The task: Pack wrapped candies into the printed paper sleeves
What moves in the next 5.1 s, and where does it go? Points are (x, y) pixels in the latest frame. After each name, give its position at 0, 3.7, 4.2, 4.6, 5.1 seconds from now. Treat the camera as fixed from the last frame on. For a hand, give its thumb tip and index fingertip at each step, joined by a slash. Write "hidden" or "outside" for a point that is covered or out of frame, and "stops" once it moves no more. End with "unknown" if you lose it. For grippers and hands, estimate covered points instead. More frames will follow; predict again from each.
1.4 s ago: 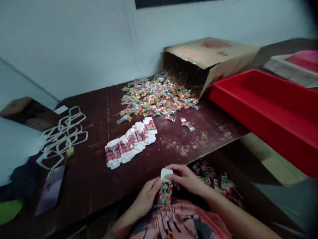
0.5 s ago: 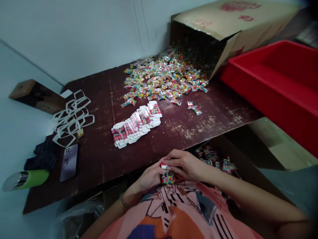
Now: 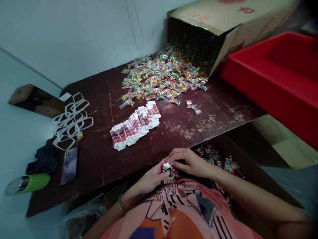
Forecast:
colorful printed paper sleeve: (168, 174) hidden (179, 154) (176, 151) (171, 151)
small wrapped candy: (196, 110) hidden (186, 138) hidden hidden

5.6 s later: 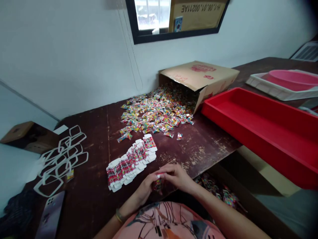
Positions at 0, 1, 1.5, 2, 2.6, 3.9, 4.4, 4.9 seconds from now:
colorful printed paper sleeve: (158, 183) (194, 182) hidden hidden hidden hidden hidden hidden
colorful printed paper sleeve: (150, 143) (150, 143) (147, 140) (151, 167) (159, 174) (167, 192) (159, 186) (167, 171)
small wrapped candy: (179, 136) (179, 136) (179, 136) (179, 136) (179, 136) (179, 136) (181, 134) (171, 163)
left hand: (159, 175)/(166, 175) (165, 167)/(170, 165) (144, 164)/(148, 163) (154, 170)/(156, 164) (164, 170)/(162, 172) (168, 188)/(172, 182) (158, 187)/(161, 180) (172, 176)/(169, 171)
right hand: (162, 174)/(157, 173) (187, 171)/(183, 172) (150, 145)/(148, 144) (155, 166)/(151, 160) (161, 168)/(161, 161) (166, 181)/(163, 182) (177, 145)/(174, 141) (177, 161)/(176, 160)

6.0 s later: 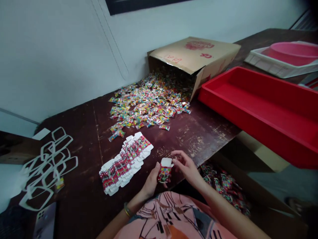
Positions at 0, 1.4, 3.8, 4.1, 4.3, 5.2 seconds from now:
colorful printed paper sleeve: (164, 173) (189, 164) hidden hidden hidden hidden
left hand: (161, 165)/(170, 170) (176, 173)/(178, 165) unknown
right hand: (173, 162)/(170, 159) (199, 159)/(193, 154) unknown

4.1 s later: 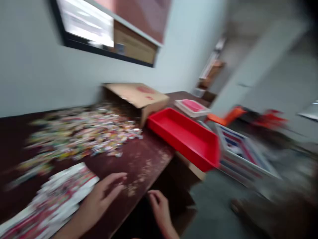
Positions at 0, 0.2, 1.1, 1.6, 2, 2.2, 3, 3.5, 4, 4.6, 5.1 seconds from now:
colorful printed paper sleeve: (84, 178) (84, 178) (83, 182) (102, 177) (94, 200) (94, 215) (107, 235) outside outside outside (88, 213)
small wrapped candy: (115, 153) (115, 153) (115, 153) (115, 153) (115, 153) (115, 153) (115, 153) (115, 153) (115, 153) (111, 156) (113, 218)
left hand: (116, 195)/(120, 185) (84, 227)/(90, 214) (69, 213)/(75, 205) (85, 203)/(85, 194) (99, 202)/(103, 197) (102, 218)/(101, 221) (106, 223)/(113, 224) (108, 233)/(118, 231) (102, 237)/(113, 224) outside (92, 217)/(94, 203)
right hand: (151, 195)/(147, 195) (116, 184)/(114, 184) (82, 192)/(91, 186) (109, 177)/(108, 182) (103, 197)/(100, 187) (95, 209)/(96, 207) (112, 212)/(111, 217) (108, 231)/(106, 227) (102, 225)/(100, 228) (114, 162)/(111, 158) (121, 222)/(114, 217)

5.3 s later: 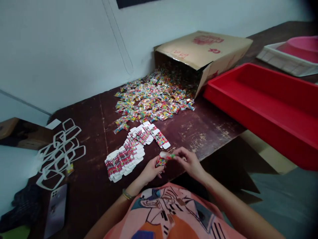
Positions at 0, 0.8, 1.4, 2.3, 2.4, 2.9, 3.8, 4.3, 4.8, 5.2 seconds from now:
colorful printed paper sleeve: (161, 162) (162, 166) (163, 170) hidden hidden hidden hidden hidden hidden hidden
colorful printed paper sleeve: (160, 139) (160, 139) (160, 139) (160, 139) (158, 137) (152, 170) (165, 172) (165, 184) (164, 182) (147, 180)
left hand: (165, 168)/(165, 160) (162, 160)/(168, 162) (164, 167)/(169, 161) (153, 160)/(156, 157) (154, 159)/(157, 156) (157, 167)/(160, 167) (166, 171)/(161, 162) (165, 173)/(165, 163) (166, 180)/(166, 164) (141, 186)/(148, 179)
right hand: (175, 159)/(174, 157) (166, 160)/(164, 157) (166, 163)/(161, 160) (161, 146)/(161, 141) (161, 145)/(162, 138) (155, 164)/(151, 160) (172, 163)/(173, 164) (166, 172)/(165, 178) (168, 179)/(160, 175) (189, 112)/(189, 107)

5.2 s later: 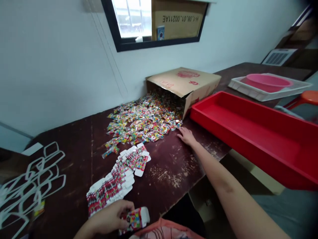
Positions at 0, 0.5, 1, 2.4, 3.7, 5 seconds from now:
colorful printed paper sleeve: (134, 219) (151, 186) (155, 202) (160, 201) hidden hidden
colorful printed paper sleeve: (142, 163) (142, 163) (142, 163) (142, 163) (142, 191) (165, 218)
small wrapped candy: (179, 128) (167, 194) (156, 190) hidden hidden hidden
left hand: (128, 228)/(136, 217) (154, 192)/(154, 182) (162, 210)/(162, 197) (158, 201)/(164, 188) (143, 193)/(147, 191) (165, 215)/(170, 219)
right hand: (179, 134)/(178, 129) (172, 197)/(168, 189) (155, 184)/(158, 185) (168, 192)/(162, 188) (145, 217)/(141, 216) (164, 209)/(162, 204)

